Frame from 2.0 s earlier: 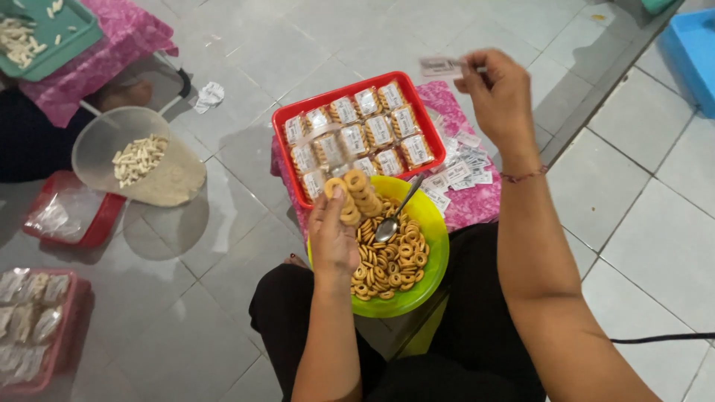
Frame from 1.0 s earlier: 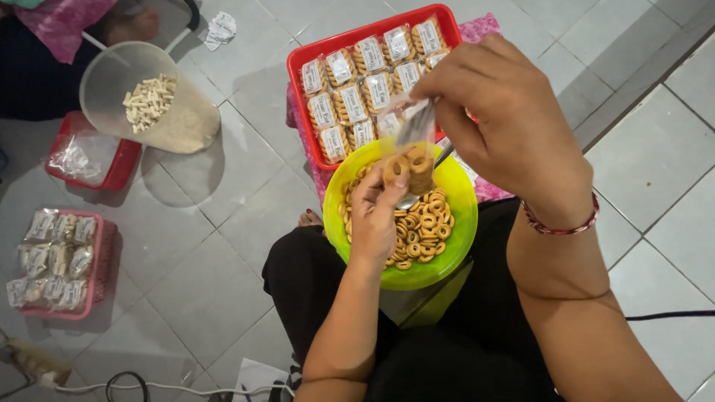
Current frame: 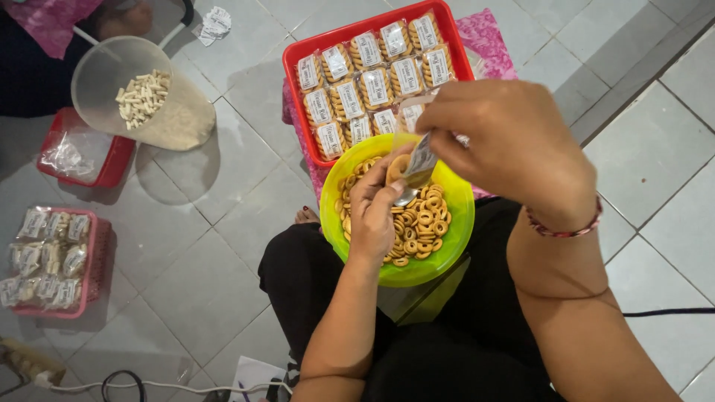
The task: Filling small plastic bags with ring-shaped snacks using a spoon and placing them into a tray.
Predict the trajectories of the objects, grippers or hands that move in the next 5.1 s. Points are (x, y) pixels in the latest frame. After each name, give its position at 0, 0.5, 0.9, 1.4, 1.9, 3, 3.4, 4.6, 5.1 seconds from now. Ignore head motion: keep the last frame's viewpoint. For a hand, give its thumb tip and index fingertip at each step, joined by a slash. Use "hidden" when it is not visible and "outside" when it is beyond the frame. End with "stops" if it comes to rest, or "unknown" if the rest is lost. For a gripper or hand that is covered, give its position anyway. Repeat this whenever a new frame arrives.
clear bag filled with ring snacks: (410, 165) (404, 164) (403, 165) (405, 169) (402, 173) (401, 173) (401, 171) (400, 175) (387, 167)
small white printed paper label: (420, 159) (415, 153) (413, 165) (416, 166) (411, 175) (408, 178) (407, 179) (405, 185) (389, 173)
left hand: (400, 191)/(410, 150) (401, 180)/(405, 150) (394, 190)/(403, 150) (403, 178)/(408, 151) (399, 177)/(404, 151) (397, 183)/(405, 155) (396, 184)/(402, 155) (396, 179)/(399, 154) (374, 164)/(380, 143)
right hand: (441, 129)/(430, 127) (418, 155)/(418, 121) (433, 156)/(432, 143) (436, 161)/(427, 143) (428, 163)/(422, 154) (424, 167)/(420, 157) (426, 168)/(424, 156) (404, 167)/(410, 164) (427, 89)/(426, 65)

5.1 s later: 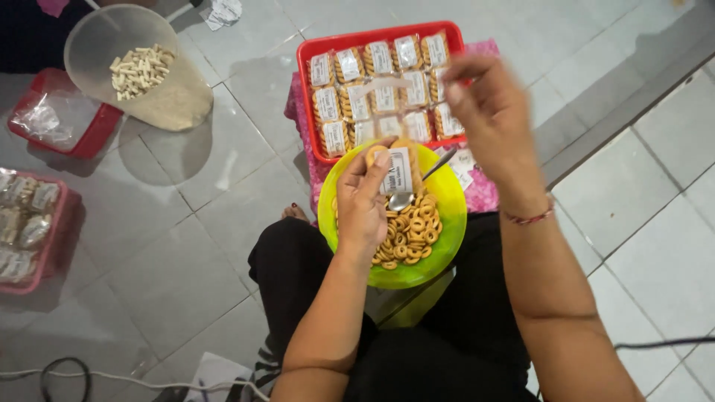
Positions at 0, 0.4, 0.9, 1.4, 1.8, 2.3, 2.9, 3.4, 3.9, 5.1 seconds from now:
clear bag filled with ring snacks: (394, 166) (396, 166) (393, 168) (385, 174) (383, 168) (379, 145) (400, 140) (419, 145) (457, 96) (420, 110)
small white printed paper label: (395, 172) (398, 172) (394, 172) (385, 179) (383, 172) (390, 158) (399, 142) (419, 148) (458, 95) (421, 110)
left hand: (382, 161)/(389, 142) (392, 158)/(393, 148) (378, 151)/(374, 149) (365, 154)/(362, 154) (363, 150)/(360, 155) (357, 155)/(353, 156) (363, 151)/(361, 135) (410, 163)/(395, 135) (435, 185)/(424, 149) (430, 230)/(435, 187)
right hand: (447, 93)/(449, 70) (393, 145)/(402, 145) (401, 136)/(411, 141) (396, 152)/(395, 146) (392, 138)/(398, 144) (394, 135)/(408, 131) (408, 152)/(398, 122) (426, 142)/(420, 112) (482, 106)/(476, 40) (432, 108)/(436, 83)

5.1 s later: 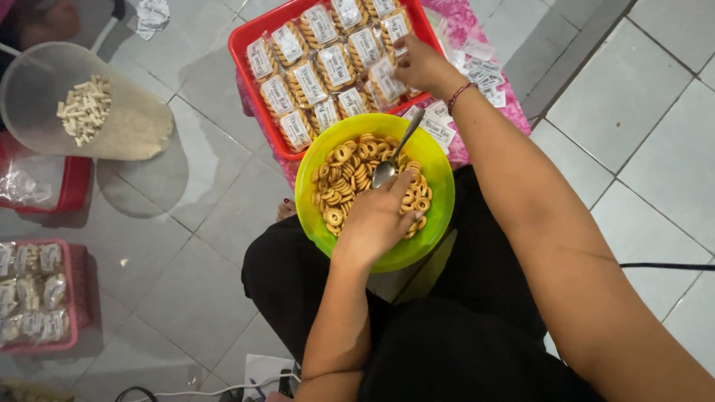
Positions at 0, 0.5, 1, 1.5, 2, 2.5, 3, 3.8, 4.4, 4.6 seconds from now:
clear bag filled with ring snacks: (385, 80) (387, 91) (415, 75) stops
small white printed paper label: (387, 79) (387, 90) (415, 75) stops
empty clear plastic bag: hidden hidden hidden hidden (455, 45) (457, 46) outside (361, 181) (374, 202) (366, 197)
left hand: (412, 217)/(409, 170) (415, 220)/(411, 169) (416, 218)/(408, 168) (416, 218)/(408, 169) (414, 215)/(405, 169) (411, 215)/(403, 169) (411, 197)/(395, 158) (340, 167)/(341, 158) (347, 176)/(352, 182) (349, 175)/(349, 166)
right hand: (397, 76)/(395, 46) (398, 85)/(400, 60) (452, 61)/(466, 57) (459, 50)/(465, 52) (465, 43)/(465, 41) (471, 31)/(472, 31) outside (375, 139)/(356, 114) (364, 150)/(370, 144) (365, 143)/(364, 139)

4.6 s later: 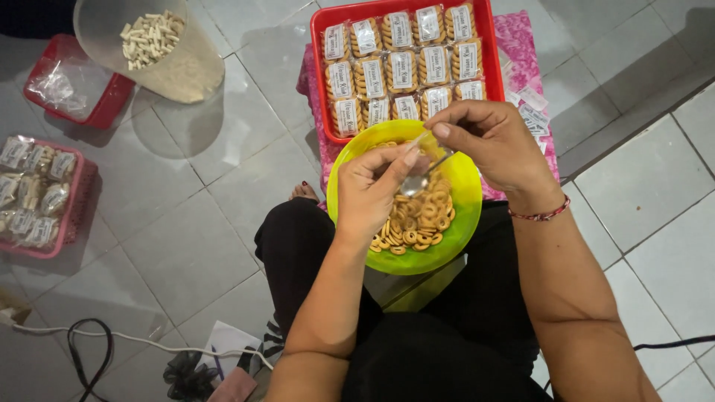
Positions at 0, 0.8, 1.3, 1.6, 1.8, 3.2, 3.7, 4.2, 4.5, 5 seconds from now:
empty clear plastic bag: (422, 181) (409, 213) (426, 209) (431, 208) (431, 200) (432, 158) (428, 135) (444, 96) (447, 97) (440, 107)
left hand: (416, 154)/(417, 147) (444, 177)/(439, 179) (439, 199)/(441, 185) (428, 191)/(438, 187) (426, 185)/(431, 184) (421, 182)/(425, 162) (393, 175)/(396, 149) (408, 178)/(401, 157) (425, 190)/(418, 168) (431, 197)/(421, 172)
right hand: (435, 130)/(434, 127) (448, 195)/(442, 182) (441, 181)/(437, 171) (443, 178)/(440, 166) (444, 167)/(440, 149) (457, 119)/(447, 104) (464, 97)/(452, 84) (466, 78)/(465, 57) (473, 77)/(474, 60) (464, 84)/(460, 67)

